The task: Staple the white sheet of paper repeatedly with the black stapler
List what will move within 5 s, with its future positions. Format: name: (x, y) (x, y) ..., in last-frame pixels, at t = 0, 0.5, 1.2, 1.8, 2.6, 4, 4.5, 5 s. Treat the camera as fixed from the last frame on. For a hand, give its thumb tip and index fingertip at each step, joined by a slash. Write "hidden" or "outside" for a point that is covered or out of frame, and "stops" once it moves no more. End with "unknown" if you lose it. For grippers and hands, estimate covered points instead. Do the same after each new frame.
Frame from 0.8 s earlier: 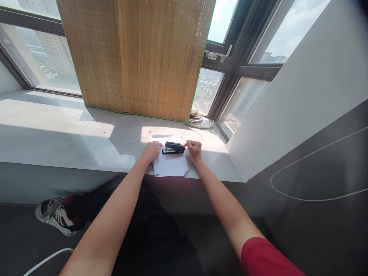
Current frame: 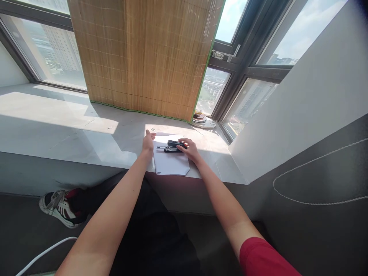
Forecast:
left hand: (146, 129)/(156, 134) (152, 135)/(165, 137) (162, 138)/(163, 137) (162, 128)/(160, 130) (180, 145)/(175, 141) (148, 130)/(151, 130) (160, 137)/(161, 135) (163, 146)/(164, 146)
right hand: (178, 145)/(178, 142) (178, 147)/(172, 144) (178, 147)/(171, 145) (171, 150)/(173, 147) (176, 145)/(174, 143) (185, 140)/(182, 140) (171, 151)/(170, 144) (172, 151)/(170, 146)

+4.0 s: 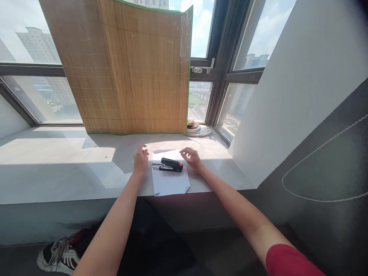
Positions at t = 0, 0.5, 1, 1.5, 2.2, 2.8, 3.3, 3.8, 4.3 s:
black stapler: (171, 165) (170, 165) (171, 165) (172, 165) (175, 167) (188, 156) (197, 159) (191, 161) (185, 160)
left hand: (145, 151)/(148, 151) (157, 156)/(158, 154) (162, 164)/(163, 164) (161, 166)/(162, 164) (168, 169)/(163, 162) (167, 163)/(164, 164) (181, 177)/(183, 168) (185, 182)/(189, 170) (186, 184)/(189, 169)
right hand: (183, 154)/(180, 154) (171, 167)/(168, 161) (172, 167)/(170, 163) (172, 167)/(170, 163) (175, 170)/(171, 161) (188, 159)/(188, 152) (198, 163)/(195, 153) (195, 164)/(189, 156) (193, 163)/(186, 157)

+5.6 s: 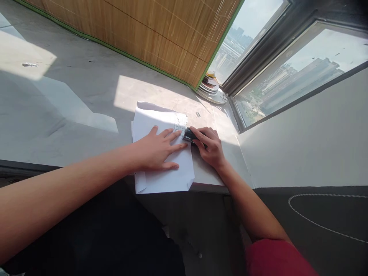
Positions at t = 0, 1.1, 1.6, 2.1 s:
black stapler: (191, 136) (195, 134) (198, 130) (202, 117)
left hand: (178, 167)/(187, 145) (178, 165)/(186, 145) (177, 164)/(181, 141) (173, 132)/(170, 129)
right hand: (195, 139)/(189, 126) (198, 136)/(191, 124) (198, 134)/(199, 117) (201, 124)/(207, 102)

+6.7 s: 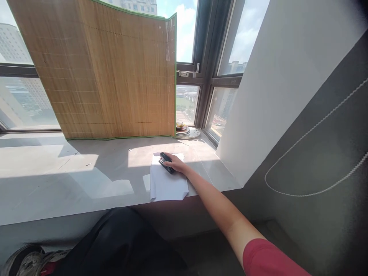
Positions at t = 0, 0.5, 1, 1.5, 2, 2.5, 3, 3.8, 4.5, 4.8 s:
black stapler: (166, 163) (167, 162) (172, 170) (166, 163) (177, 148) (166, 160) (161, 168) (161, 168) (152, 165) (147, 168)
right hand: (164, 163)/(160, 154) (164, 164)/(160, 154) (163, 164)/(160, 156) (165, 169)/(161, 156) (179, 151)/(178, 144) (169, 161)/(165, 155) (168, 159)/(166, 158) (171, 160)/(179, 165) (160, 167)/(153, 168) (157, 168)/(150, 169)

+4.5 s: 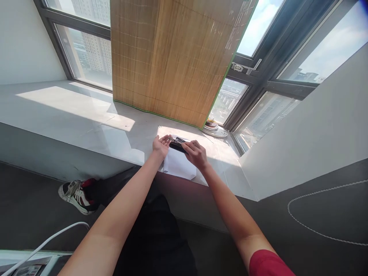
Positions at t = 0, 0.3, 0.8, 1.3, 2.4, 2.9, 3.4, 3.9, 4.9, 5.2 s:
black stapler: (179, 144) (175, 145) (185, 148) (189, 150) (189, 150) (189, 150) (187, 148) (187, 150) (190, 148) (191, 149)
left hand: (159, 135)/(166, 134) (160, 138)/(165, 136) (164, 133)/(169, 135) (160, 128)/(174, 130) (159, 131)/(162, 131) (169, 135)/(173, 134) (174, 142)/(178, 142) (175, 146)/(176, 148) (176, 147)/(176, 141) (183, 153)/(184, 141)

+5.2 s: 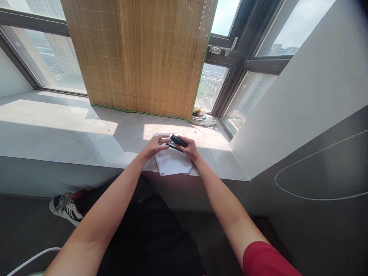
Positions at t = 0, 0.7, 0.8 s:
black stapler: (178, 143) (187, 140) (192, 141)
left hand: (171, 149)/(171, 137) (161, 147)/(158, 144) (162, 147)/(160, 144)
right hand: (174, 146)/(174, 138) (187, 140)/(187, 135) (192, 142)/(191, 137)

